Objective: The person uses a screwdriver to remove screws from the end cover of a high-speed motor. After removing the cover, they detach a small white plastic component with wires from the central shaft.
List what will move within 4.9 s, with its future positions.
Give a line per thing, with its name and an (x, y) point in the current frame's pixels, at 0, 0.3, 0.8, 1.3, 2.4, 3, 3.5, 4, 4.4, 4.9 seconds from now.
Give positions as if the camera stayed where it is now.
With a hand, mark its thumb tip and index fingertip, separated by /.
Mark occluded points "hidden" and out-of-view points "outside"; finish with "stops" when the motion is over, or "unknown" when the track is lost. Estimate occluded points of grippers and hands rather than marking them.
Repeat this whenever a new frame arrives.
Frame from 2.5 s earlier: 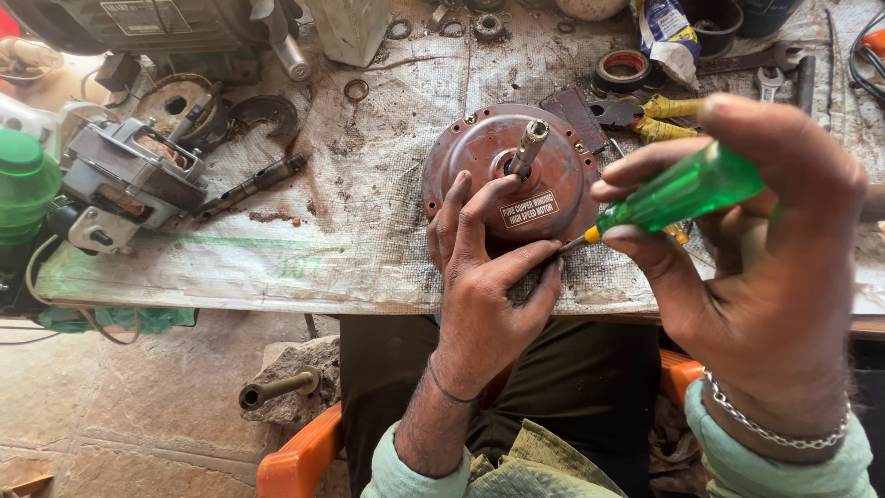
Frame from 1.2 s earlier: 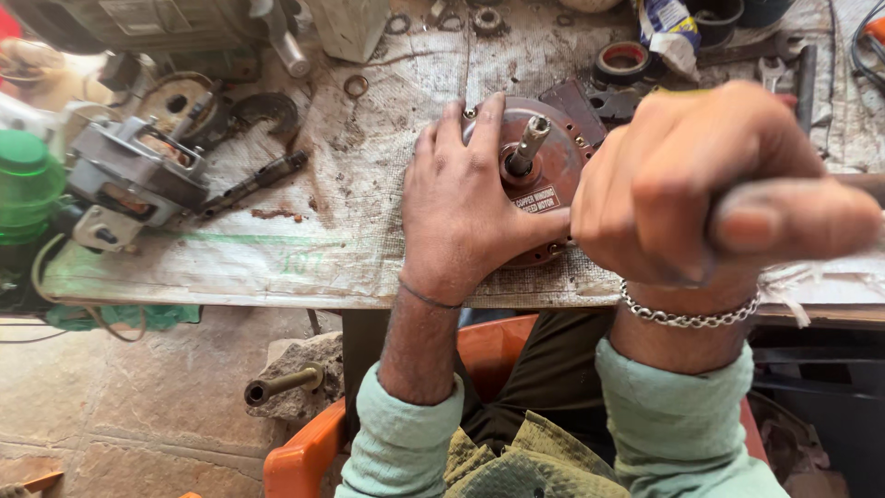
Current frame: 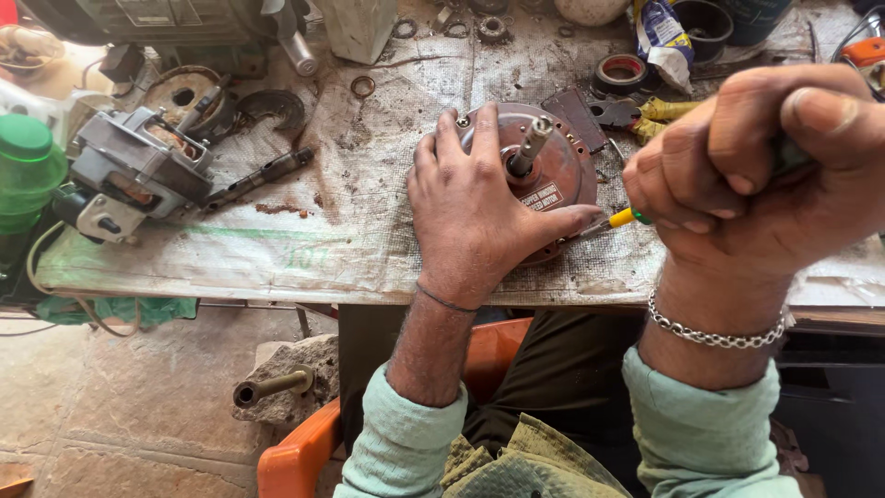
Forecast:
green-handled screwdriver: (633, 213) (621, 211) (599, 225) (596, 228) (693, 158) (737, 169) (708, 170) (688, 189) (677, 202) (672, 198)
left hand: (591, 218)/(479, 104) (591, 222)/(476, 104) (588, 223)/(477, 104) (583, 225)/(474, 104) (579, 233)/(462, 102) (581, 258)/(568, 220) (570, 259)/(572, 235) (554, 264)/(574, 235) stops
right hand: (815, 92)/(763, 178) (787, 90)/(747, 175) (749, 139)/(751, 200) (737, 153)/(740, 206) (798, 65)/(749, 94) (642, 204)/(775, 92) (628, 217)/(765, 113) (619, 226)/(733, 115) (625, 235)/(729, 153) (605, 235)/(718, 142)

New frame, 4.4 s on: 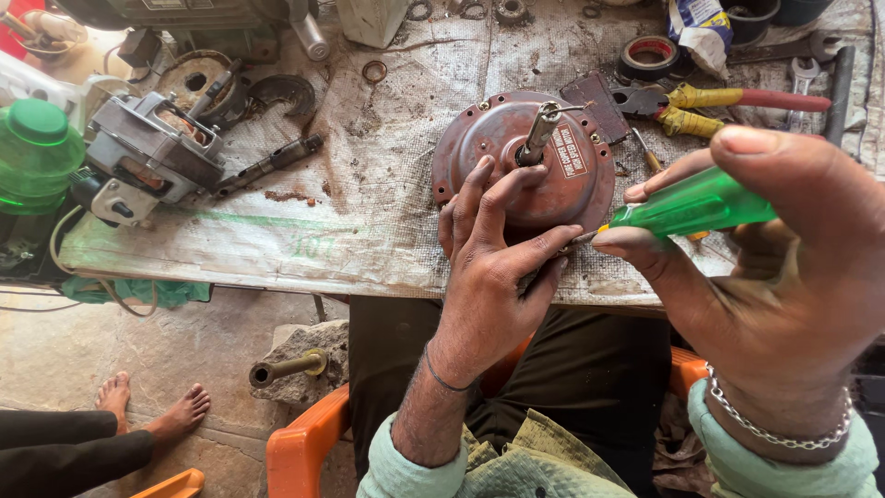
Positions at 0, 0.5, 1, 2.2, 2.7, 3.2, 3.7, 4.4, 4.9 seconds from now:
green-handled screwdriver: (683, 206) (676, 202) (659, 198) (564, 223) (733, 128) (725, 164) (716, 169) (689, 203) (680, 196)
left hand: (560, 264)/(578, 238) (559, 263)/(576, 238) (596, 197)/(509, 63) (583, 217)/(518, 82) (511, 265)/(470, 103) (576, 276)/(521, 169) (565, 268)/(563, 248) (560, 264)/(564, 249) (555, 267)/(565, 252)
right hand: (628, 239)/(740, 156) (605, 239)/(727, 145) (622, 249)/(698, 133) (704, 136)/(661, 217) (666, 142)/(750, 25) (664, 160)/(692, 141) (630, 208)/(668, 164) (591, 254)/(731, 149) (587, 238)/(726, 146)

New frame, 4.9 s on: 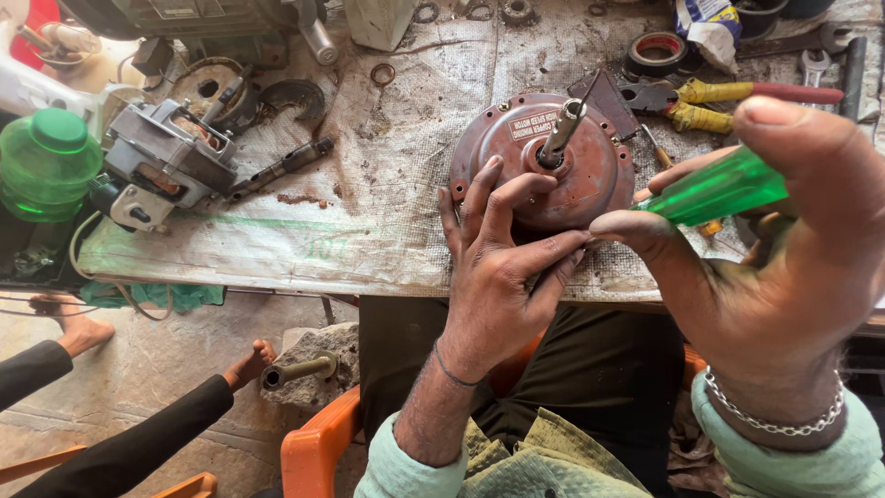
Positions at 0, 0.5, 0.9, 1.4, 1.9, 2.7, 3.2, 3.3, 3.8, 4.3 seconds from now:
round reddish-brown fan motor: (543, 170) (545, 170) (544, 170) (543, 171) (544, 171) (564, 173) (564, 174) (563, 170) (558, 179) (566, 175)
green-handled screwdriver: (708, 190) (703, 197) (710, 195) (708, 181) (714, 179) (821, 215) (756, 242) (827, 220) (763, 181) (648, 232)
left hand: (577, 263)/(587, 248) (570, 264)/(583, 249) (569, 264)/(586, 250) (575, 266)/(584, 251) (578, 267)/(585, 248) (610, 223)/(531, 88) (610, 221)/(532, 91) (617, 214)/(534, 87) (605, 224)/(521, 90) (605, 222)/(528, 99)
right hand: (614, 233)/(755, 140) (610, 233)/(755, 147) (616, 226)/(762, 128) (634, 227)/(759, 126) (638, 229)/(768, 126) outside/(810, 242) outside/(826, 266) outside/(795, 233) outside/(787, 160) (840, 144)/(795, 225)

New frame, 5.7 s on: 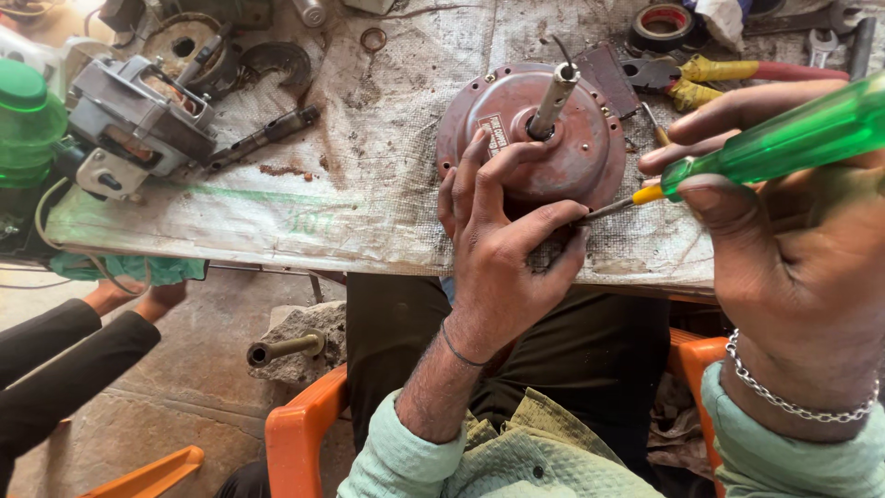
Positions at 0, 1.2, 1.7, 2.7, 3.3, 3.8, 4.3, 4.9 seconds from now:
round reddish-brown fan motor: (532, 149) (551, 150) (544, 151) (545, 150) (553, 150) stops
green-handled screwdriver: (767, 149) (620, 212) (628, 219) outside (660, 127) (655, 118) stops
left hand: (576, 240)/(579, 221) (603, 169)/(515, 55) (603, 182)/(506, 56) (543, 96)/(544, 57) (574, 118)/(552, 80) (568, 86)/(570, 53) (564, 89)/(564, 2) (571, 85)/outside
right hand: (673, 177)/(715, 131) (863, 127)/(780, 180) (840, 176)/(762, 211) (729, 116)/(836, 73) (669, 162)/(685, 137) (667, 159)/(682, 135) (670, 158)/(682, 130) (671, 156)/(683, 127)

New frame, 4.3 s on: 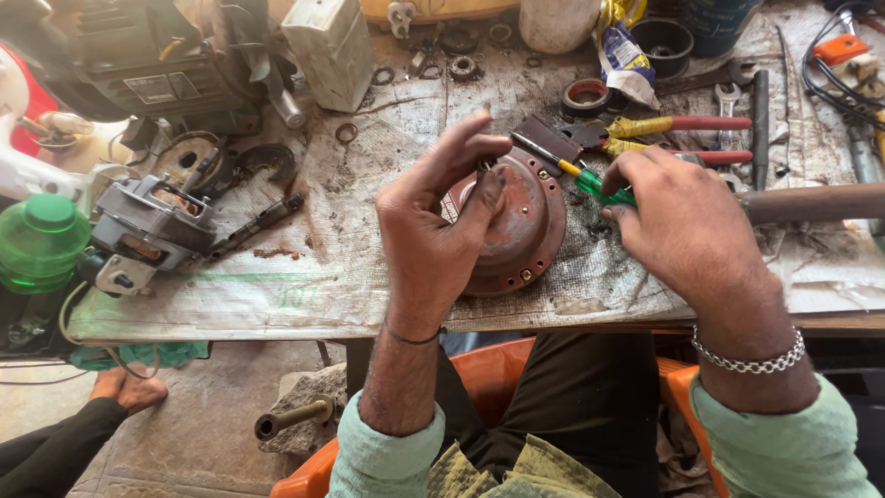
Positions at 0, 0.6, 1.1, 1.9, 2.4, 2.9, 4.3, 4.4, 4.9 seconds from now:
round reddish-brown fan motor: (495, 221) (494, 223) (490, 216) (488, 223) (497, 235) (494, 237) (502, 224) (506, 224) (483, 247)
green-handled screwdriver: (590, 181) (590, 183) (592, 181) (573, 198) stops
thin bent wire: hidden hidden hidden (494, 159) (493, 153) hidden (455, 197) (460, 199) (431, 220)
left hand: (496, 173)/(480, 114) (502, 169)/(457, 96) (487, 174)/(469, 68) (455, 141)/(417, 76) (500, 154)/(487, 139) (476, 152)/(476, 150) (490, 186)/(490, 157) (496, 178)/(494, 156) (486, 202)/(460, 157)
right hand: (613, 211)/(619, 186) (613, 209)/(619, 184) (612, 207)/(616, 182) (505, 201)/(488, 140) (527, 187)/(508, 130) (538, 198)/(548, 197) (577, 209)/(576, 175) (577, 209)/(580, 173) (471, 176)/(493, 154)

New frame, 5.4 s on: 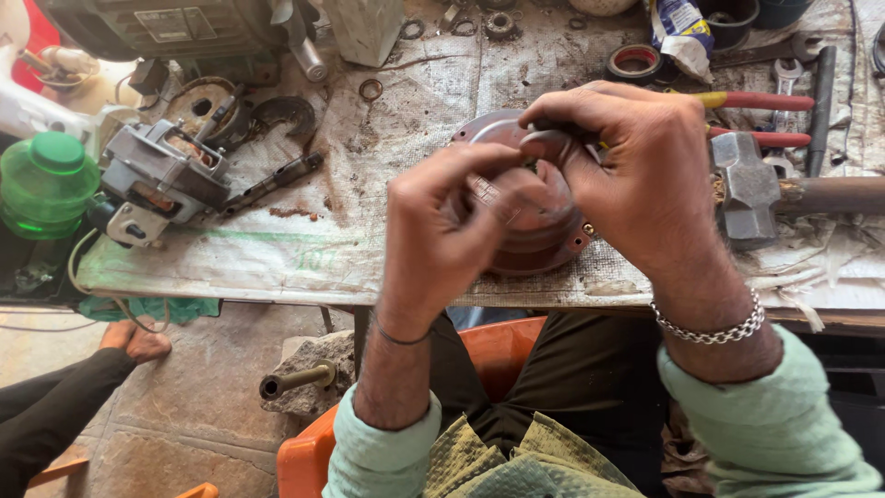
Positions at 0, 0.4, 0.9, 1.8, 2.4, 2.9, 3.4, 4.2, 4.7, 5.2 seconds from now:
round reddish-brown fan motor: (526, 198) (533, 191) (526, 192) (531, 194) (530, 192) (529, 192) (529, 192) (546, 195) stops
small yellow tester screwdriver: hidden (674, 224) (668, 193) (579, 71) (532, 61) (538, 62) (555, 59) (579, 58) (586, 62) (599, 57)
thin bent wire: (512, 194) hidden hidden (519, 213) (519, 212) (520, 211) (519, 212) (521, 201) (523, 194) hidden
left hand: (532, 186)/(524, 152) (534, 161)/(541, 114) (534, 172)/(530, 117) (531, 161)/(536, 119) (527, 161)/(533, 119) (526, 165)/(514, 109) (526, 167)/(525, 130) (525, 156)/(534, 128) (524, 163)/(520, 138) (538, 167)/(538, 134)
right hand: (542, 135)/(542, 115) (668, 198)/(681, 180) (652, 214)/(677, 177) (648, 47)/(643, 79) (546, 44)/(541, 40) (560, 47)/(549, 31) (625, 44)/(601, 37) (662, 41)/(603, 57) (678, 32)/(616, 52) (681, 45)/(644, 33)

